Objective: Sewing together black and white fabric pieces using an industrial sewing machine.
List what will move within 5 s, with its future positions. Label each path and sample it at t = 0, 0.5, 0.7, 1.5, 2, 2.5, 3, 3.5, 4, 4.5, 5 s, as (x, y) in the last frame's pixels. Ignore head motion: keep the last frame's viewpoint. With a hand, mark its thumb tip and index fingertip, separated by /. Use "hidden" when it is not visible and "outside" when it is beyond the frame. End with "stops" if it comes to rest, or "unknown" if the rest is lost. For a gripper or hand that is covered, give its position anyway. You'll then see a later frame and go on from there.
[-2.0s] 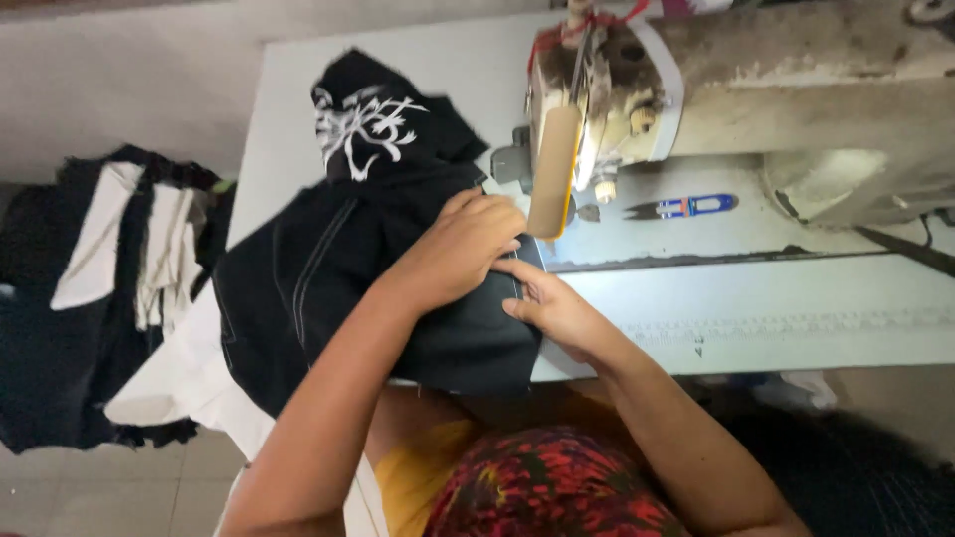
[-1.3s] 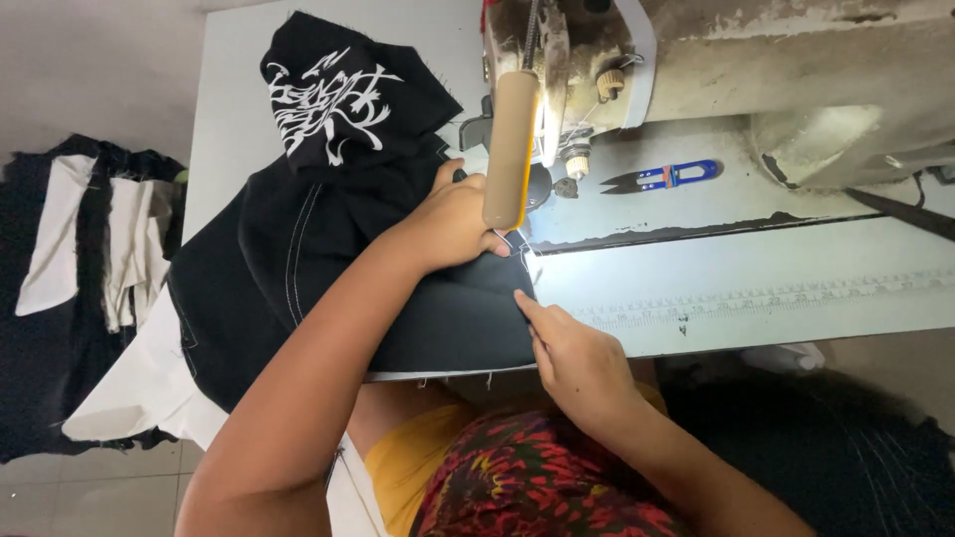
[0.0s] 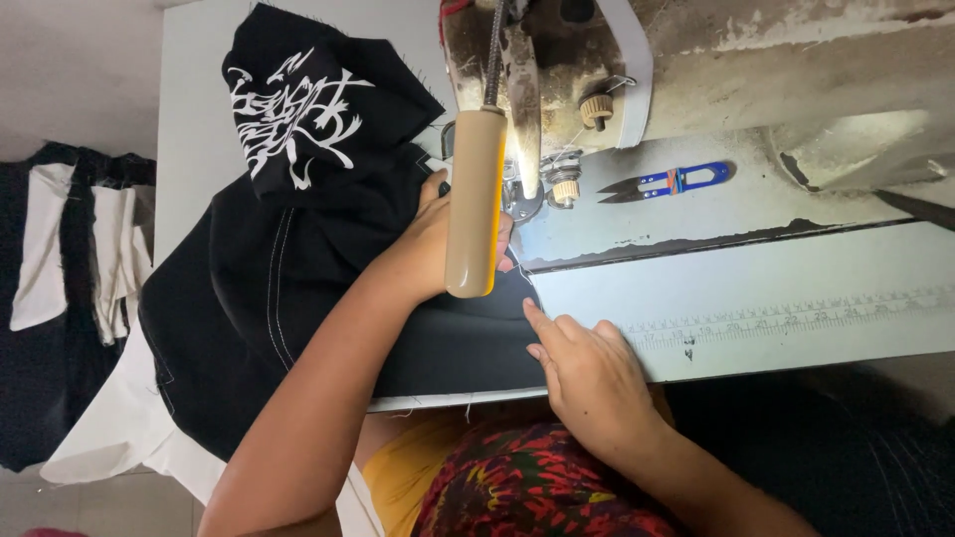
black garment piece with white print and white lining: (322, 254) (319, 256) (318, 262) (316, 203) (314, 184) (303, 171) (286, 242) (309, 295) (329, 293) (349, 294) (313, 305)
blue thread snips: (671, 182) (671, 182) (671, 182) (671, 182) (671, 182) (670, 182) (644, 214) (616, 248) stops
left hand: (509, 265)/(493, 256) (493, 255)/(494, 250) (490, 262)/(504, 268) (487, 242)/(487, 233) (483, 217)/(490, 198) (471, 176)/(489, 148) (450, 256)/(434, 208) (367, 151)/(384, 112) (398, 209)/(399, 201) (373, 125)/(368, 108) (173, 227)/(207, 230)
right hand: (537, 347)/(526, 304) (534, 348)/(524, 302) (524, 363)/(526, 315) (502, 306)/(511, 265) (507, 296)/(515, 283) (668, 195)/(671, 184) (509, 249)/(526, 257) (429, 360)/(409, 310) (447, 365)/(413, 325) (444, 363)/(421, 312) (441, 365)/(420, 314)

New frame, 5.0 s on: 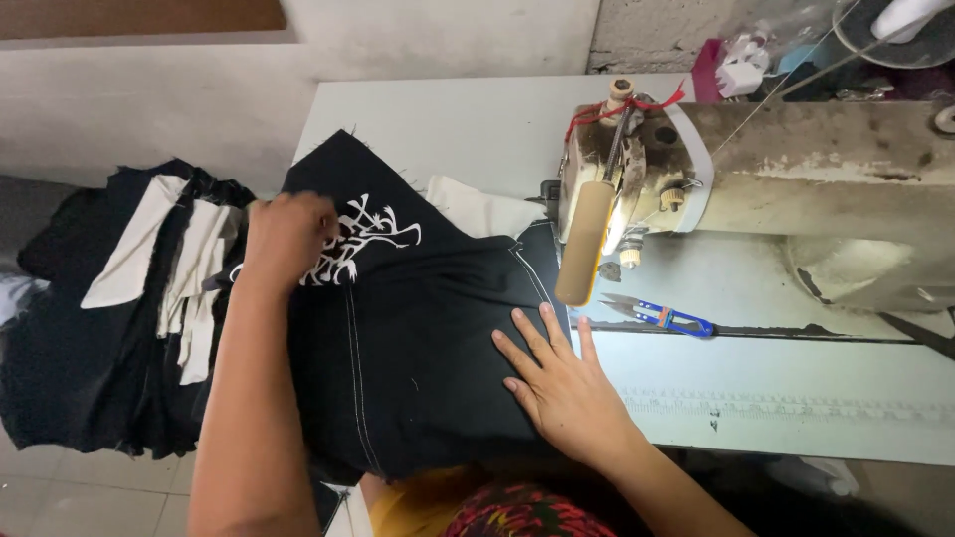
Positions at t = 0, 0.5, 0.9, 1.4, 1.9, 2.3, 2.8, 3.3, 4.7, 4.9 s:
black garment piece with white print and white lining: (403, 313) (401, 310) (398, 306) (433, 302) (408, 294) (406, 283) (409, 281) (408, 277) (405, 306) (403, 305)
left hand: (306, 232)/(330, 239) (379, 240)/(384, 246) (400, 224)/(396, 210) (498, 178)/(485, 148) (525, 241)/(524, 219) (530, 246)/(542, 232) (528, 250)/(522, 247) (521, 223)/(515, 222) (521, 221)/(522, 204) (525, 221)/(517, 215)
right hand: (504, 382)/(494, 336) (506, 382)/(495, 334) (506, 383)/(497, 334) (512, 385)/(502, 336) (508, 386)/(494, 341) (506, 383)/(492, 336) (505, 383)/(493, 336) (505, 385)/(493, 338) (529, 347)/(535, 310) (529, 347)/(533, 309)

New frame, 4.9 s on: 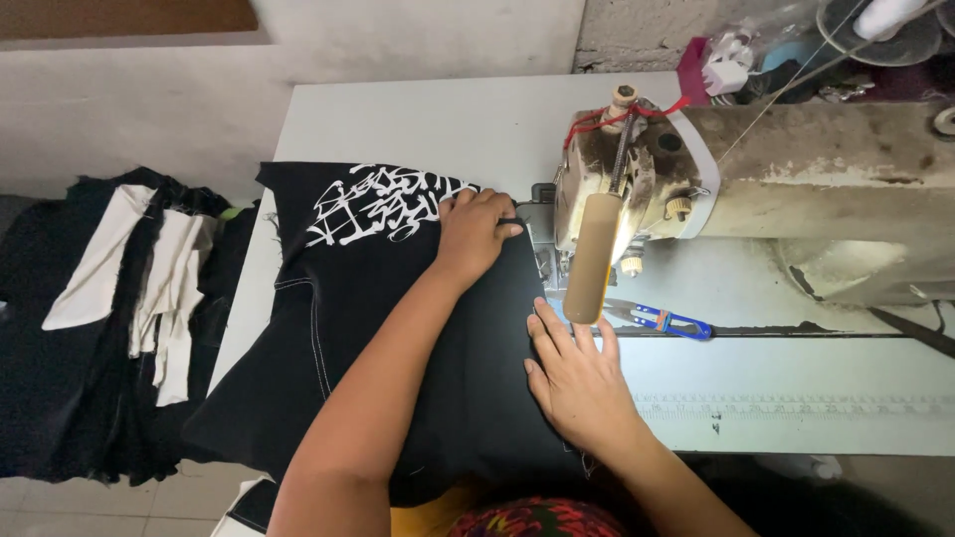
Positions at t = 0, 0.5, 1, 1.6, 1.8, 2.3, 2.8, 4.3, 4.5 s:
black garment piece with white print and white lining: (395, 321) (395, 325) (419, 334) (425, 337) (425, 331) (432, 333) (415, 323) stops
white sewing thread: hidden hidden hidden hidden hidden hidden hidden (543, 348) (516, 303)
left hand: (517, 227)/(510, 222) (519, 238)/(521, 235) (559, 315)/(562, 263) (564, 391)/(577, 353) (553, 394)/(569, 349) (455, 350)/(430, 306) (525, 293)/(519, 255) (541, 451)/(550, 452) (491, 374)/(494, 375)
right hand: (529, 361)/(532, 322) (529, 363)/(531, 321) (554, 427)/(564, 377) (622, 396)/(584, 352) (623, 391)/(579, 348) (625, 372)/(575, 330) (568, 268)/(598, 237) (608, 467)/(595, 426) (665, 341)/(658, 325)

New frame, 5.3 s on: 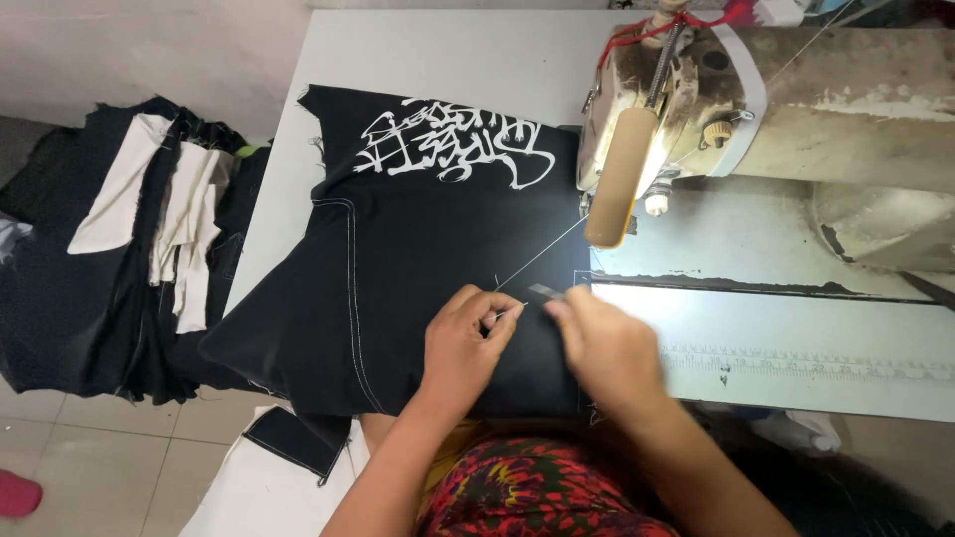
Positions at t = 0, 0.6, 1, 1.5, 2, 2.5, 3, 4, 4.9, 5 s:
blue thread snips: (564, 303) (740, 242) stops
left hand: (518, 309)/(515, 310) (577, 207)/(568, 217) (577, 204)/(562, 222) (573, 199)/(560, 219) (571, 188)/(562, 217) (570, 226)/(570, 225) (575, 208)/(571, 208) (575, 210)/(572, 209) (562, 197)/(570, 190) (559, 198)/(567, 190)
right hand: (548, 306)/(574, 320) (635, 179)/(642, 182) (642, 186)/(648, 188) (625, 195)/(624, 195) (594, 194)/(609, 187) (584, 215)/(599, 211) (591, 203)/(606, 219) (593, 204)/(608, 222) (662, 188)/(659, 170) (657, 203)/(657, 200)

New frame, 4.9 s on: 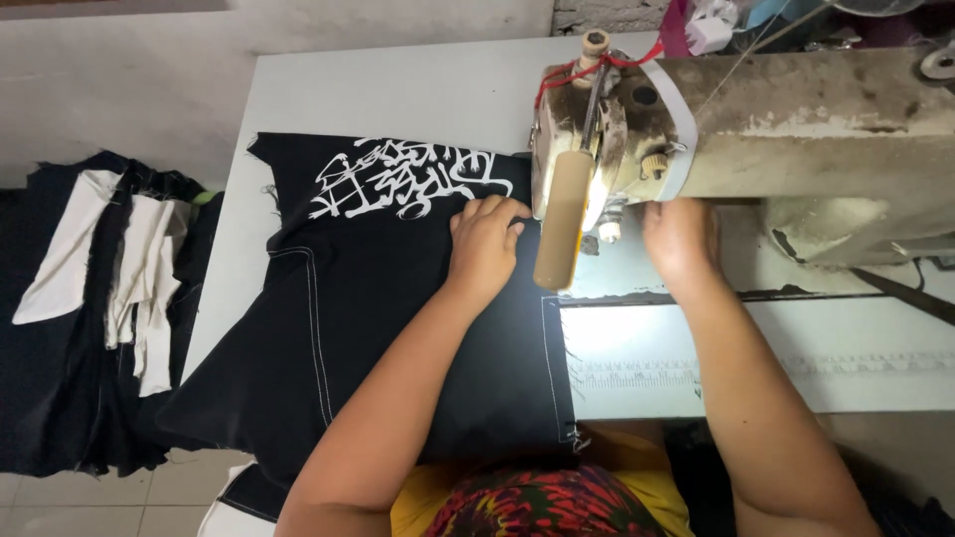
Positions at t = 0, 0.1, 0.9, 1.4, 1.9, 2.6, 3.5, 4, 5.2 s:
blue thread snips: (695, 258) (695, 258) (695, 258) (695, 258) (695, 258) (671, 229) (610, 277) (685, 232) (685, 232)
white sewing thread: hidden hidden (550, 285) (537, 236) (570, 279) (488, 285) (495, 281) hidden hidden
left hand: (519, 228)/(527, 220) (517, 229)/(524, 220) (541, 336)/(528, 328) (538, 244)/(526, 205) (572, 328)/(575, 306) (470, 344)/(475, 359) (486, 333)/(485, 334) (523, 238)/(525, 239) (529, 237)/(528, 240)
right hand: (617, 208)/(613, 191) (614, 222)/(615, 218) (559, 238)/(544, 251) (587, 240)/(577, 249) (574, 281)/(547, 278) (658, 239)/(668, 214) (601, 288)/(607, 273) (568, 236)/(574, 249) (566, 235)/(571, 250)

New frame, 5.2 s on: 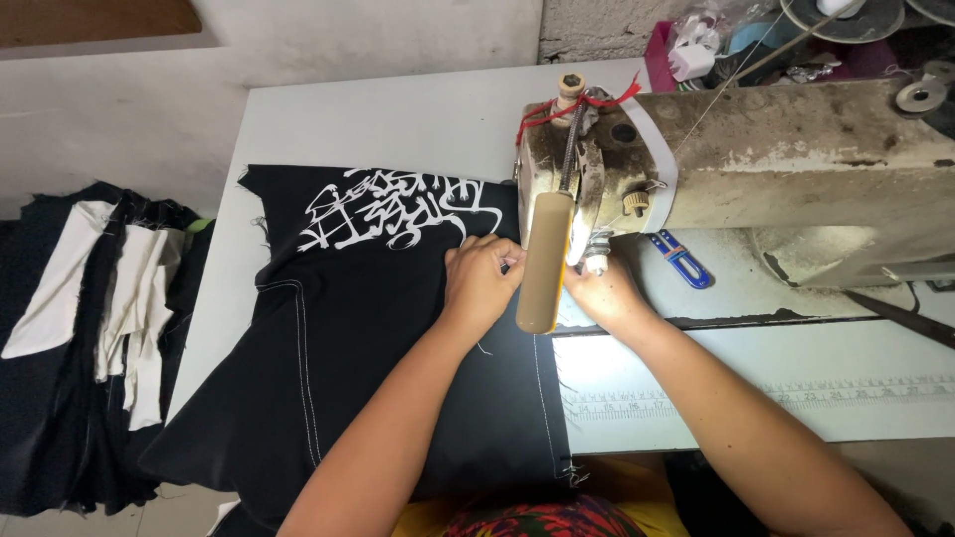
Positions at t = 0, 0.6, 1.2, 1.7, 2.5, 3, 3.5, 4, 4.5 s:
black garment piece with white print and white lining: (380, 325) (380, 325) (380, 325) (377, 329) (380, 334) (389, 319) (383, 308) (380, 303) (383, 355)
blue thread snips: (676, 255) (676, 255) (676, 255) (676, 255) (676, 255) (676, 255) (662, 243) (650, 307) (534, 302)
left hand: (521, 264)/(520, 267) (522, 265)/(521, 267) (505, 245)/(514, 246) (516, 277)/(520, 243) (522, 375)/(531, 337) (517, 343)/(533, 300) (507, 296)/(525, 261) (494, 263)/(502, 224) (513, 406)/(515, 339)
right hand: (559, 262)/(565, 275) (545, 250)/(558, 258) (625, 267)/(620, 246) (532, 366)/(528, 330) (576, 368)/(538, 341) (583, 328)/(543, 314) (663, 257)/(679, 249) (638, 312)/(652, 299) (533, 302)/(559, 316)

